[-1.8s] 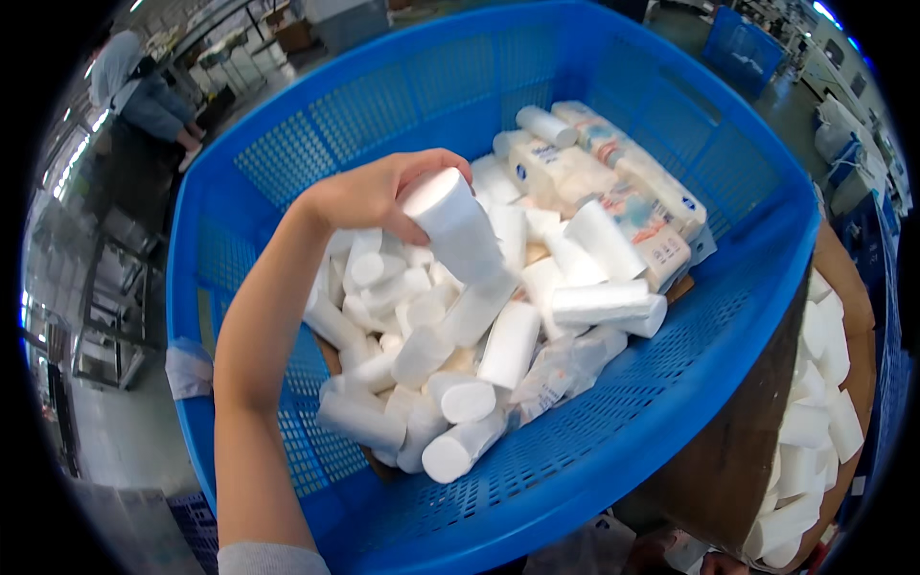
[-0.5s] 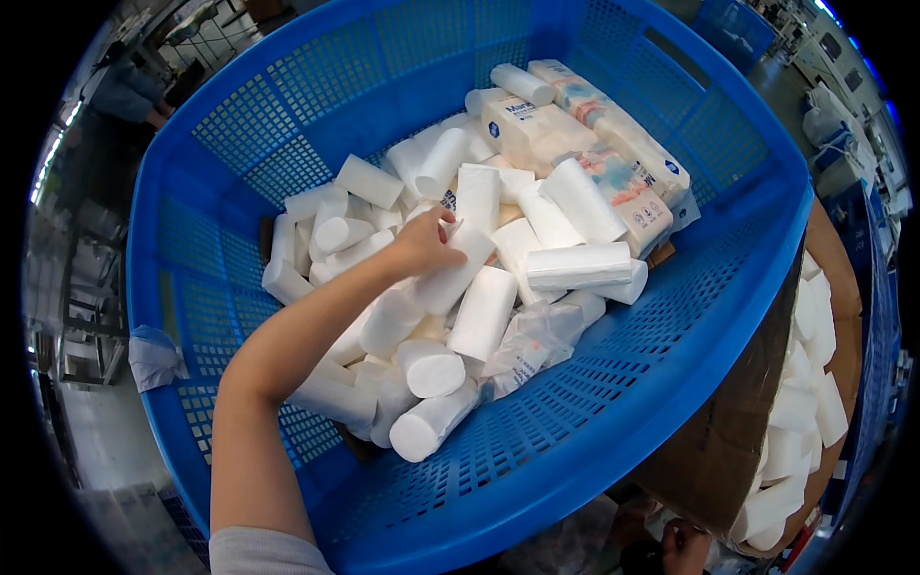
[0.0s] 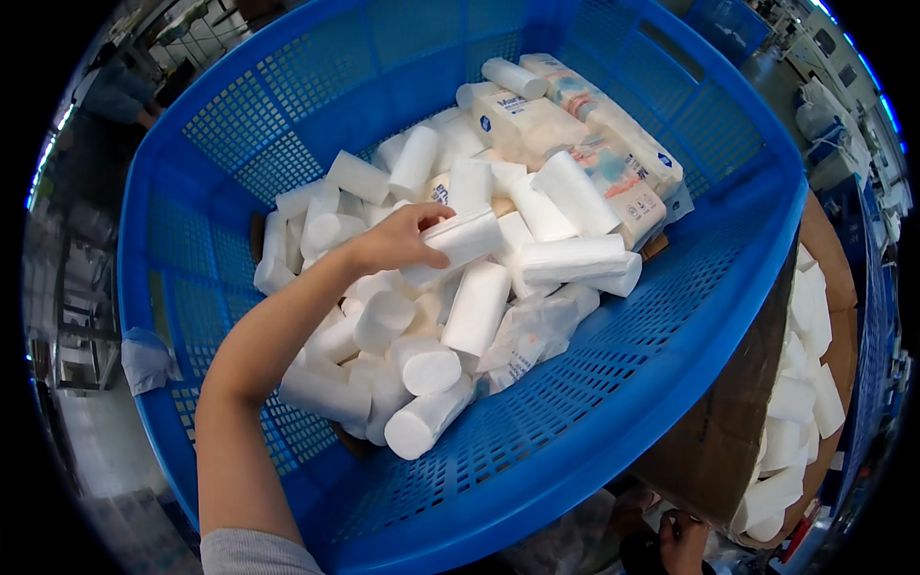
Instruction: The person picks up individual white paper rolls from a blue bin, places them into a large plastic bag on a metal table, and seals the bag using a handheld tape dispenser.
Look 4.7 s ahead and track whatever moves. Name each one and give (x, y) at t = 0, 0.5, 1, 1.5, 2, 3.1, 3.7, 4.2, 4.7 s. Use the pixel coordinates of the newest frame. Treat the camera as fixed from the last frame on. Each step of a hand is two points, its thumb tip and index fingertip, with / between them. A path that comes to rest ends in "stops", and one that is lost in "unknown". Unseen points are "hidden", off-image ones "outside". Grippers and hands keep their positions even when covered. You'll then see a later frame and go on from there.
white paper roll: (457, 244) (800, 214) hidden hidden hidden hidden hidden hidden hidden
white paper roll: (476, 306) (476, 306) (476, 306) (501, 237) (468, 300) stops
white paper roll: (359, 177) (359, 177) (359, 177) (359, 177) (359, 177) (347, 171) (442, 139) (805, 428) hidden
left hand: (446, 264)/(454, 217) (715, 158)/(700, 177) (599, 226)/(576, 195) (488, 283)/(514, 212) (418, 180)/(415, 161) (327, 156)/(329, 153) (414, 82)/(443, 110) (728, 125)/(702, 120) (354, 236)/(345, 206)
right hand: (669, 523)/(669, 521) (658, 525)/(660, 515) (657, 528)/(663, 520) (664, 526)/(665, 515) (662, 520)/(666, 511) (657, 524)/(659, 513) (650, 528)/(651, 514) (646, 532)/(653, 520) (656, 526)/(660, 514)

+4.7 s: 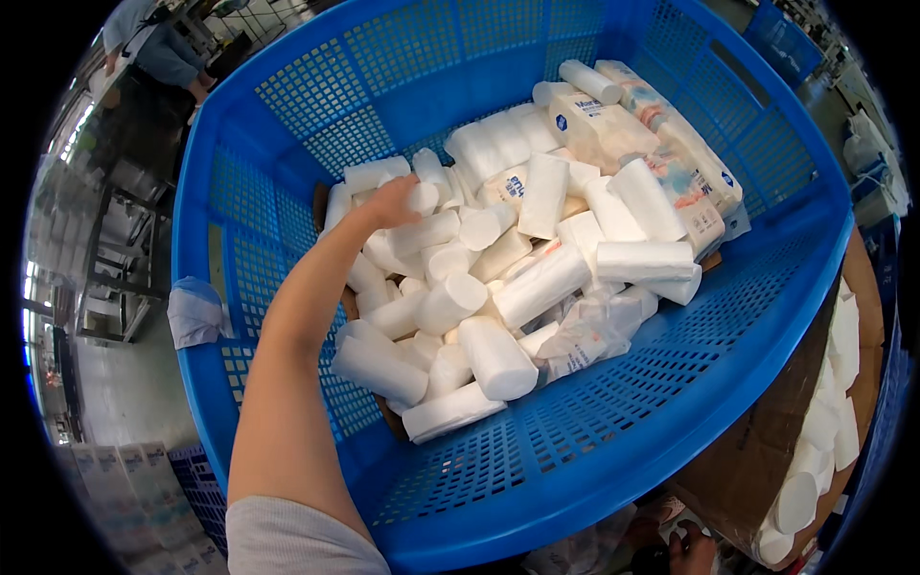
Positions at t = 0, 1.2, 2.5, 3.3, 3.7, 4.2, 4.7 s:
white paper roll: (414, 198) (687, 135) hidden hidden hidden hidden hidden
white paper roll: (377, 174) (377, 174) (426, 149) (426, 165) stops
white paper roll: (424, 233) (424, 233) (424, 233) (380, 257) (419, 231) (457, 283) (439, 231)
left hand: (423, 216)/(415, 185) (565, 86)/(586, 119) (406, 163)/(402, 159) (375, 269)/(370, 246) (398, 247)/(453, 212) (434, 359)/(490, 245) (429, 154)/(472, 215)
right hand: (676, 538)/(680, 526) (668, 539)/(675, 528) (666, 539)/(670, 529) (670, 538)/(673, 528) (668, 546)/(672, 536) (667, 551)/(674, 542) (667, 553)/(675, 544)

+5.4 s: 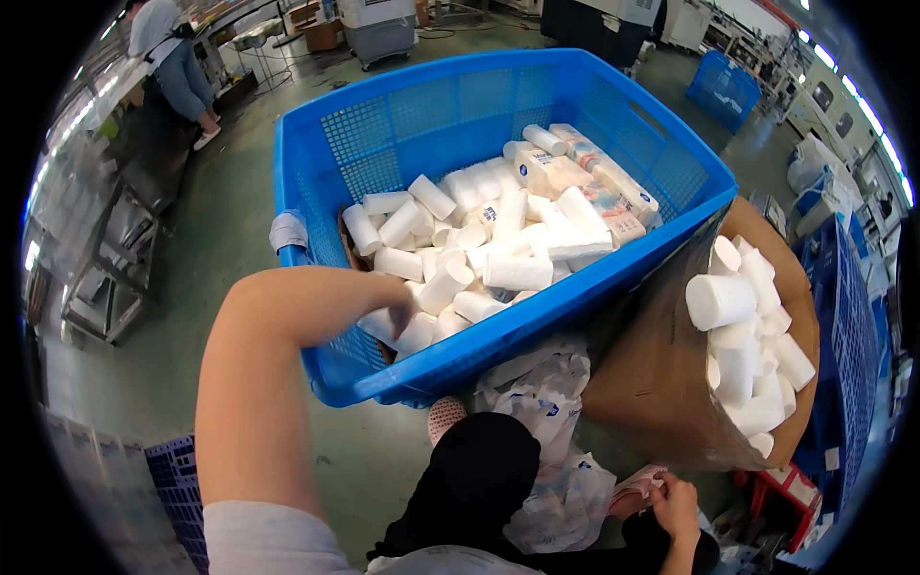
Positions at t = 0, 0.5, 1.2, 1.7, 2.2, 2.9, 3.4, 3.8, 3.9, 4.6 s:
white paper roll: (398, 329) (491, 221) (509, 199) (509, 213) (607, 213) (777, 291) hidden hidden hidden hidden
white paper roll: (361, 230) (361, 230) (361, 230) (361, 230) (361, 230) (361, 230) (361, 230) (359, 245) (359, 248) (442, 199)
left hand: (390, 337)/(403, 313) (457, 258)/(485, 225) (509, 182)/(512, 211) (502, 190)/(514, 222) (567, 209)/(560, 214) (741, 311)/(747, 247) (530, 182)/(524, 171) (401, 201)/(393, 194) (372, 223)/(354, 218) (453, 223)/(450, 193)
right hand: (649, 489)/(654, 480) (650, 490)/(654, 481) (644, 480)/(648, 471) (642, 480)/(647, 470) (636, 482)/(641, 472) (637, 482)/(642, 471) (637, 487)/(639, 476) (581, 493)/(585, 477) (566, 493)/(572, 480) (557, 486)/(560, 480)

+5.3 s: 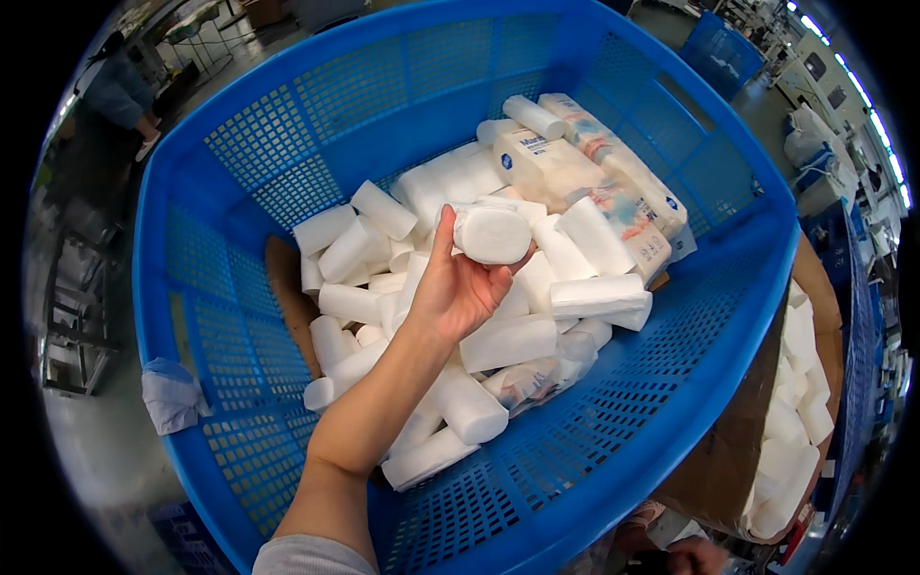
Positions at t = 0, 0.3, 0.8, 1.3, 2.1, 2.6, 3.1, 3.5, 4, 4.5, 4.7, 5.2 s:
white paper roll: (490, 234) (593, 275) (858, 461) (817, 375) stops
white paper roll: (349, 249) (349, 249) (349, 249) (399, 221) (506, 236) (506, 218) (500, 364) stops
white paper roll: (325, 229) (325, 229) (325, 229) (325, 229) (325, 229) (325, 229) (320, 245) (393, 232) (452, 245) (463, 218) (458, 213) (490, 184)
left hand: (445, 207)/(504, 210) (604, 298)/(635, 272) (539, 224)/(529, 200) (408, 251)/(396, 206) (525, 286)/(525, 210) (508, 263)/(501, 211) (344, 271)/(327, 249) (413, 260)/(408, 220) (462, 253)/(463, 217) (439, 205)/(480, 208) (433, 204)/(476, 205) (478, 175)/(518, 195)
right hand: (672, 552)/(667, 546) (680, 512)/(731, 453) (830, 502)/(803, 524) (803, 521)/(805, 504) (768, 391)/(752, 382) (731, 352)/(720, 329) (736, 344)/(726, 324) (737, 346)/(724, 325) (736, 345)/(724, 326) (735, 347)/(725, 325) (735, 347)/(725, 325) (715, 363)/(713, 325)

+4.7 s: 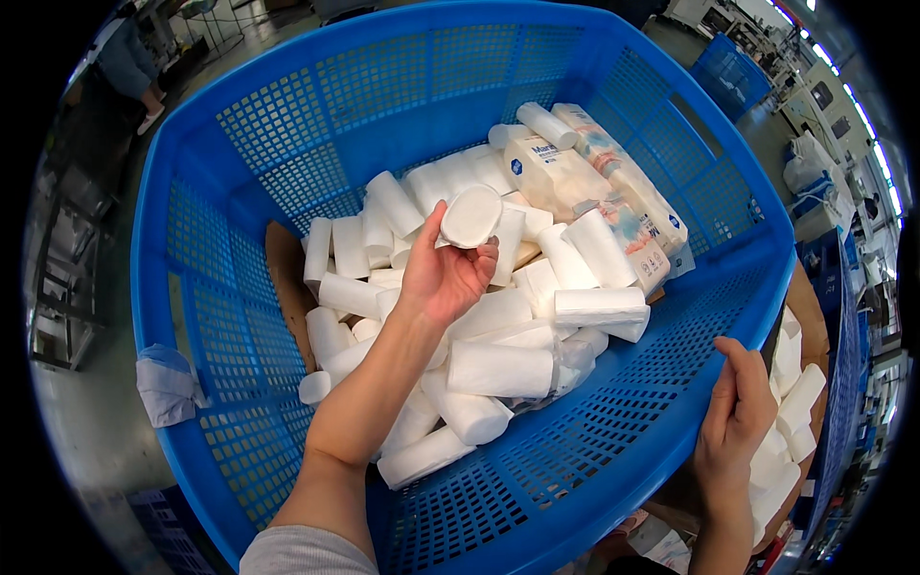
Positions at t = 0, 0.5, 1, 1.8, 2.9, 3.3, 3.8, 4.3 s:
white paper roll: (471, 217) (513, 192) (813, 491) hidden hidden (649, 534) hidden hidden
white paper roll: hidden hidden hidden hidden (742, 489) outside outside outside
left hand: (443, 205)/(486, 209) (497, 181)/(533, 204) (750, 318)/(736, 271) (391, 249)/(389, 242) (727, 568)/(713, 442) outside/(534, 574) outside outside
right hand: (731, 365)/(723, 344) (711, 379)/(712, 343) (707, 371)/(711, 340) (728, 362)/(718, 340) (697, 574)/(701, 566) (632, 538)/(643, 534) (653, 530)/(663, 529) unknown

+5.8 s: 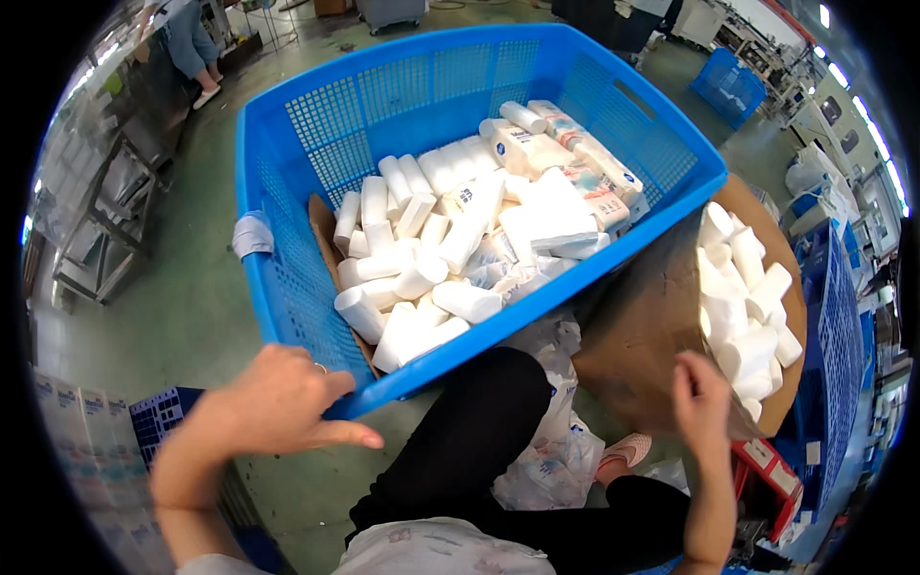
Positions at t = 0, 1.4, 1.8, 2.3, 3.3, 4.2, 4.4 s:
white paper roll: hidden (528, 184) (537, 179) (752, 167) hidden hidden hidden
white paper roll: hidden hidden hidden hidden (517, 229) (502, 202) (500, 197)
left hand: (376, 428)/(334, 396) (533, 202)/(539, 202) (519, 178)/(544, 189) (747, 165)/(736, 167) (511, 251)/(527, 211) (469, 181)/(504, 184) (471, 181)/(507, 181)
right hand: (686, 363)/(687, 347) (606, 191)/(608, 193) (609, 205)/(609, 208) (583, 182)/(576, 176) (608, 205)/(609, 207) stops

